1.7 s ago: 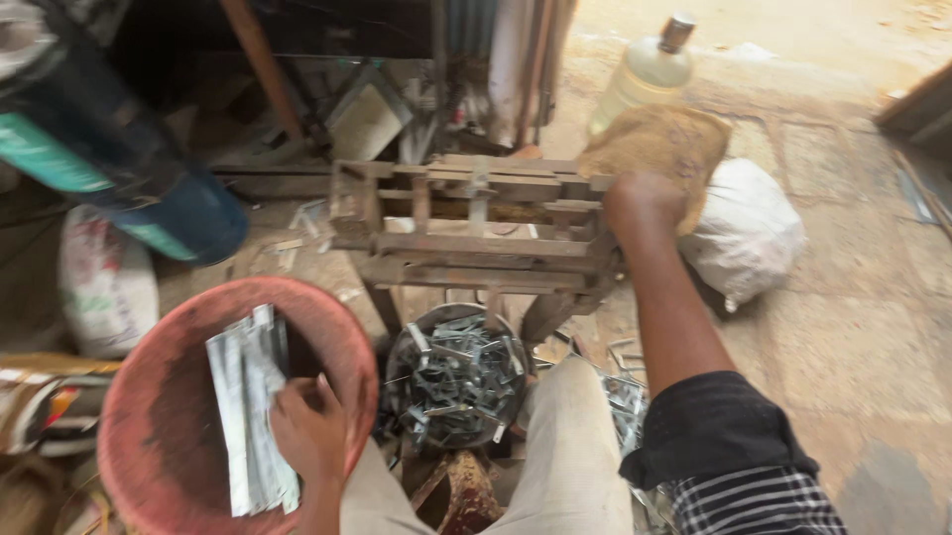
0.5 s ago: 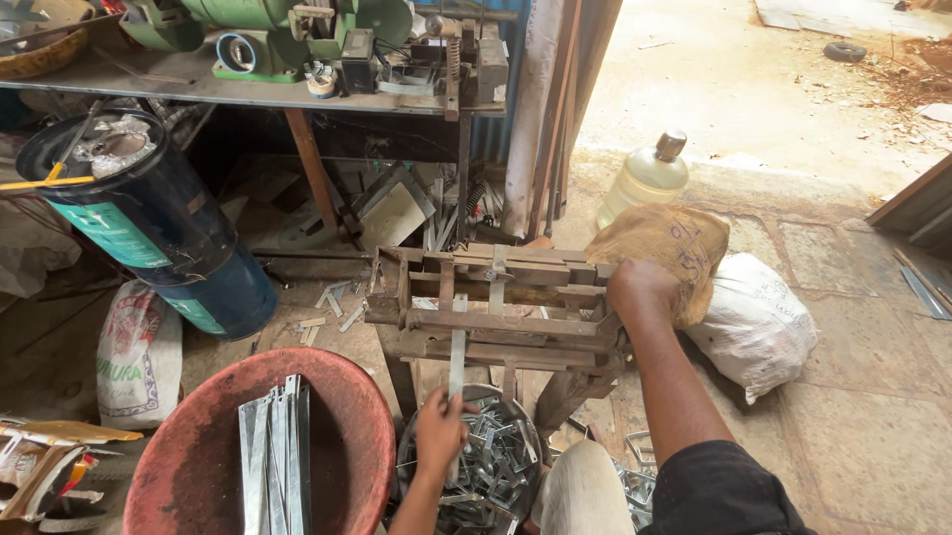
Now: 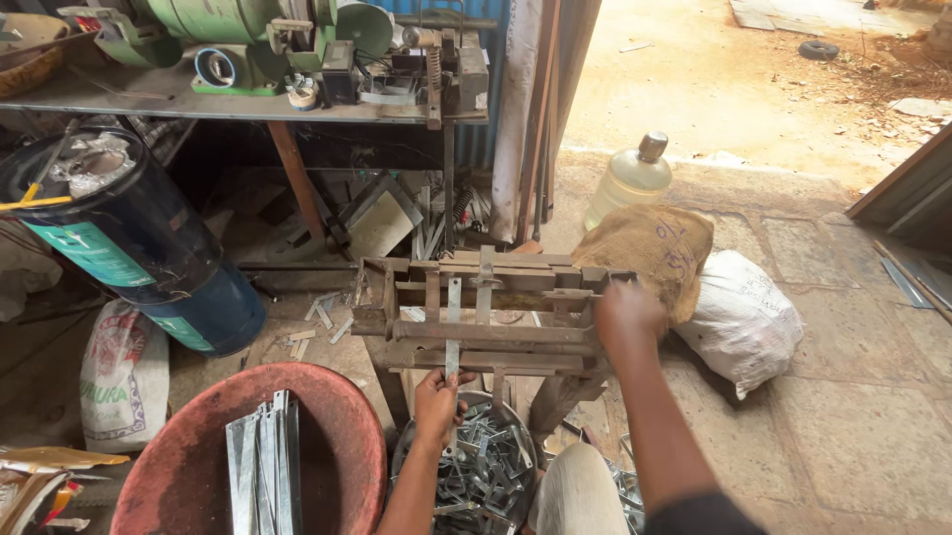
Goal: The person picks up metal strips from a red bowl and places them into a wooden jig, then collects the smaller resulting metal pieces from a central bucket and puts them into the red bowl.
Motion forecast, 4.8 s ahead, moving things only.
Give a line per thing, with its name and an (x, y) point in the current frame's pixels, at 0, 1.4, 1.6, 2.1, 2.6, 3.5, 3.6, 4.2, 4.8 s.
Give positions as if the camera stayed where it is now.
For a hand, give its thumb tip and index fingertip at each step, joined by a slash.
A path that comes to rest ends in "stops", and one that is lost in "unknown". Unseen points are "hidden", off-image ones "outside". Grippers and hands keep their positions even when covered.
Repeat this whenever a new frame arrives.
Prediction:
flat metal strip: (452, 354) (446, 404) (449, 394) (449, 330) (447, 329) (449, 340) (446, 361) (459, 438) hidden
left hand: (453, 374)/(460, 376) (446, 432)/(452, 430) (447, 416)/(455, 417) (453, 361)/(461, 375) (450, 361)/(456, 375) (454, 370)/(454, 378) (453, 395)/(453, 402) (467, 460)/(472, 455) (382, 462)/(372, 453)
right hand: (610, 304)/(616, 310) (610, 288)/(613, 286) (611, 288)/(614, 287) (613, 292)/(615, 291) (613, 290)/(613, 290) (608, 295)/(612, 297) (608, 295)/(612, 294) (609, 286)/(614, 284) (613, 281)/(616, 280)

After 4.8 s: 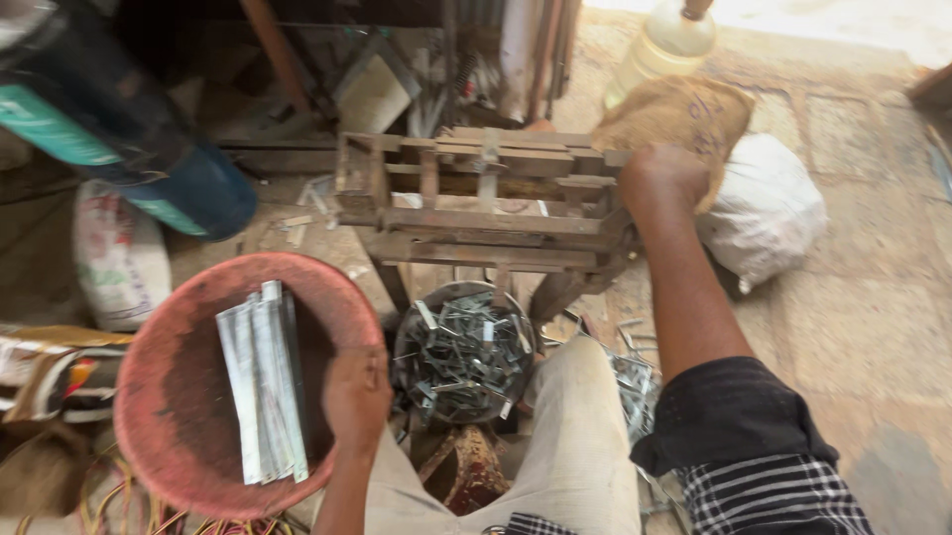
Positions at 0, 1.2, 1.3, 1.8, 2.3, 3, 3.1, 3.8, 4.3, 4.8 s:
flat metal strip: hidden (242, 375) (267, 360) (428, 313) (446, 257) (451, 271) (451, 271) (420, 311) (441, 286) (452, 232)
bending jig lever handle: (631, 201) (631, 208) (635, 212) (627, 210) (629, 204) (619, 280) (625, 264) (629, 208) stops
left hand: (381, 358)/(371, 350) (262, 392)/(262, 388) (291, 378)/(300, 374) (433, 324)/(442, 324) (449, 261)/(458, 272) (411, 276)/(413, 265) (421, 275)/(423, 253) (428, 323)/(439, 328) (446, 295)/(455, 308) (452, 255)/(459, 275)
right hand: (644, 171)/(648, 170) (641, 177)/(650, 177) (643, 176)/(649, 175) (639, 177)/(641, 177) (639, 173)/(639, 178) (617, 288)/(627, 289) (621, 255)/(635, 261) (640, 179)/(641, 178) stops

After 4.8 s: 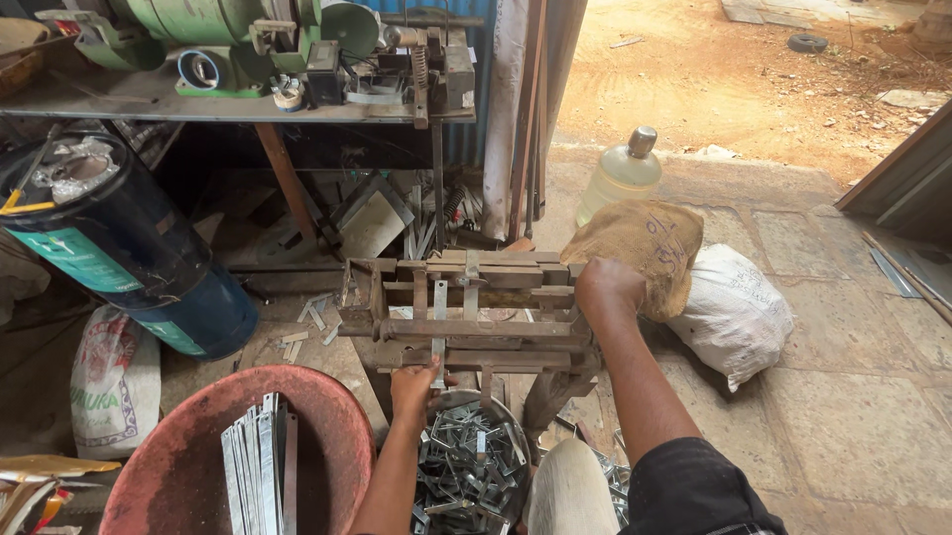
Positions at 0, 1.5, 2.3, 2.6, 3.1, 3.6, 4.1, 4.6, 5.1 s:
flat metal strip: (439, 333) (430, 414) hidden hidden hidden hidden hidden hidden hidden
flat metal strip: hidden hidden hidden hidden (222, 498) (222, 510) (424, 435) (434, 366) (434, 364)
bending jig lever handle: (591, 305) (593, 302) (590, 300) (588, 304) (590, 305) (587, 307) (585, 308) (587, 307) (591, 348)
left hand: (439, 355)/(447, 374) (433, 445)/(431, 442) (382, 464)/(379, 457) (276, 485)/(225, 503) (236, 514)/(212, 523) (240, 516)/(244, 498) (426, 437)/(441, 439) (437, 367)/(449, 376) (433, 363)/(447, 370)
right hand: (595, 279)/(597, 282) (592, 277)/(595, 271) (596, 274)/(599, 275) (593, 276)/(596, 275) (594, 278)/(598, 275) (595, 278)/(599, 278) (591, 278)/(593, 279) (592, 280)/(595, 285) (581, 333)/(599, 343)

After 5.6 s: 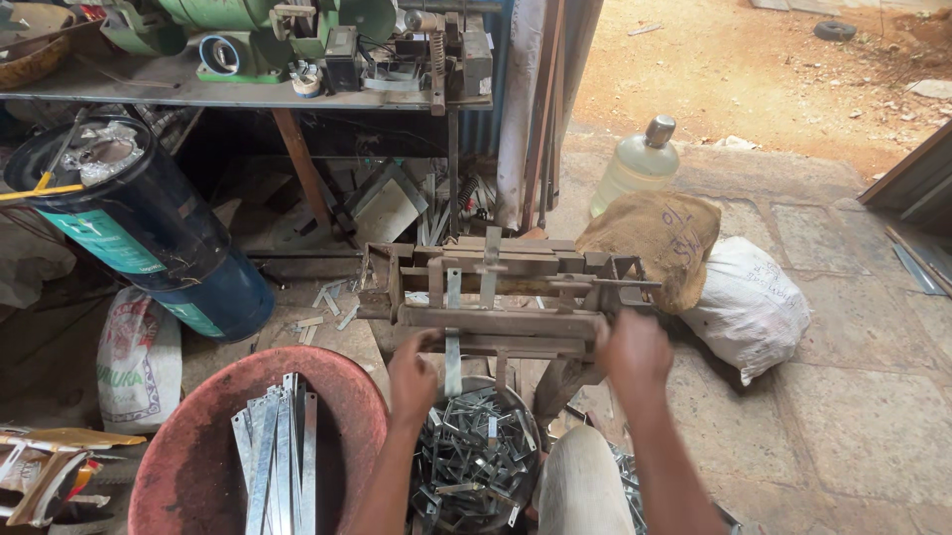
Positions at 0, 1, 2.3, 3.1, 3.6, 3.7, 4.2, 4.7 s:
flat metal strip: (452, 336) (446, 400) (450, 309) (453, 345) (469, 437) (457, 415) hidden hidden
bending jig lever handle: (610, 340) (603, 294) (604, 347) (608, 288) (606, 287) (607, 287) (603, 289) (606, 295)
left hand: (426, 366)/(435, 335) (449, 423)/(462, 432) (428, 334)/(449, 352) (453, 371)/(451, 379) (469, 451)/(464, 446) (467, 433)/(464, 423) (331, 456)/(314, 445) (266, 482)/(241, 490)
right hand: (598, 325)/(621, 334) (606, 266)/(610, 265) (594, 341)/(613, 339) (606, 267)/(614, 260) stops

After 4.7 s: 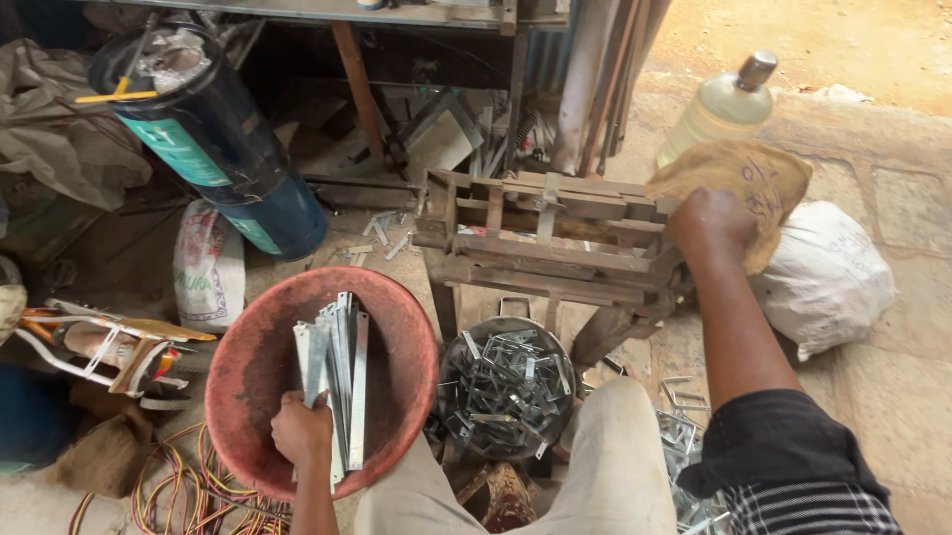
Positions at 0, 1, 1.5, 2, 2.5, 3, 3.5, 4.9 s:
flat metal strip: (314, 374) (327, 359) (482, 328) (492, 320) (501, 286) (506, 313) (510, 248) (499, 319)
bending jig lever handle: (680, 245) (679, 246) (673, 243) (675, 246) (678, 248) (667, 324) (682, 247) (684, 244)
left hand: (325, 391)/(303, 395) (332, 385)/(337, 385) (481, 350)/(490, 351) (494, 317)/(504, 322) (503, 285)/(511, 295) (483, 288)/(488, 290) (521, 303)/(516, 276) (502, 347)/(509, 357)
right hand: (689, 214)/(699, 210) (689, 216)/(699, 213) (686, 213)/(689, 214) (686, 216)/(690, 219) (686, 220)/(694, 221) (655, 342)/(677, 313) (680, 228)/(696, 222) (693, 222)/(697, 218)

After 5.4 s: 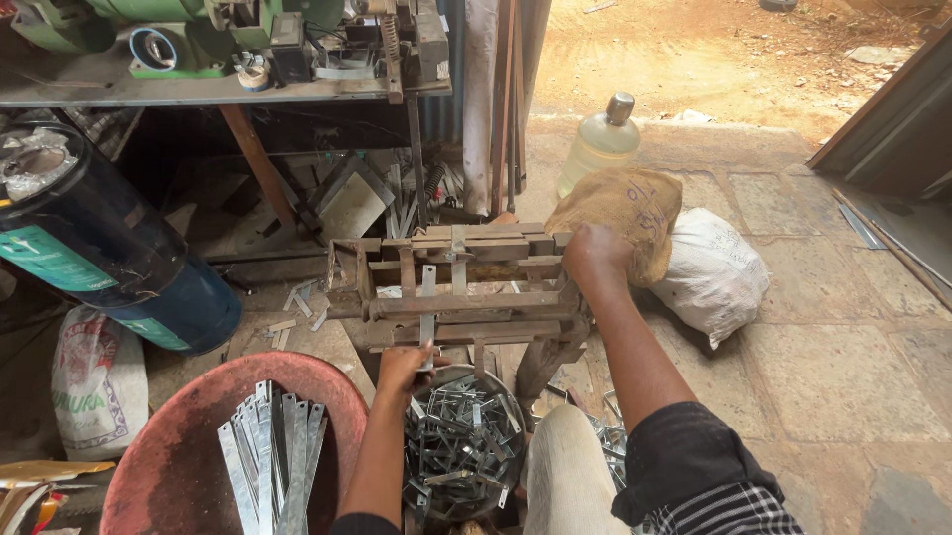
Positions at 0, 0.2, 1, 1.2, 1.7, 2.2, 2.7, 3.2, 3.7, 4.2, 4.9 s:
flat metal strip: (427, 317) (426, 309) (424, 326) (426, 312) (428, 325) (442, 440) hidden hidden hidden hidden hidden
flat metal strip: hidden hidden hidden hidden hidden hidden hidden (287, 459) (266, 474) (420, 416) (429, 355)
bending jig lever handle: (579, 270) (577, 272) (572, 347) (578, 345) (581, 271) stops
left hand: (430, 341)/(438, 354) (431, 335)/(438, 350) (398, 336)/(412, 343) (398, 332)/(408, 335) (425, 356)/(424, 360) (441, 453)/(435, 449) (415, 441)/(409, 433) (293, 493)/(259, 502) (262, 499)/(258, 503) (421, 415)/(433, 415) (431, 362)/(442, 374)
right hand: (581, 249)/(585, 246) (582, 250)/(586, 248) (569, 356)/(582, 344) (575, 350)/(590, 333) (581, 251)/(588, 242) (579, 248)/(587, 239) (579, 249)/(588, 244) (580, 248)/(588, 240) (584, 249)/(592, 244) (584, 244)/(591, 246) (585, 246)/(591, 253)

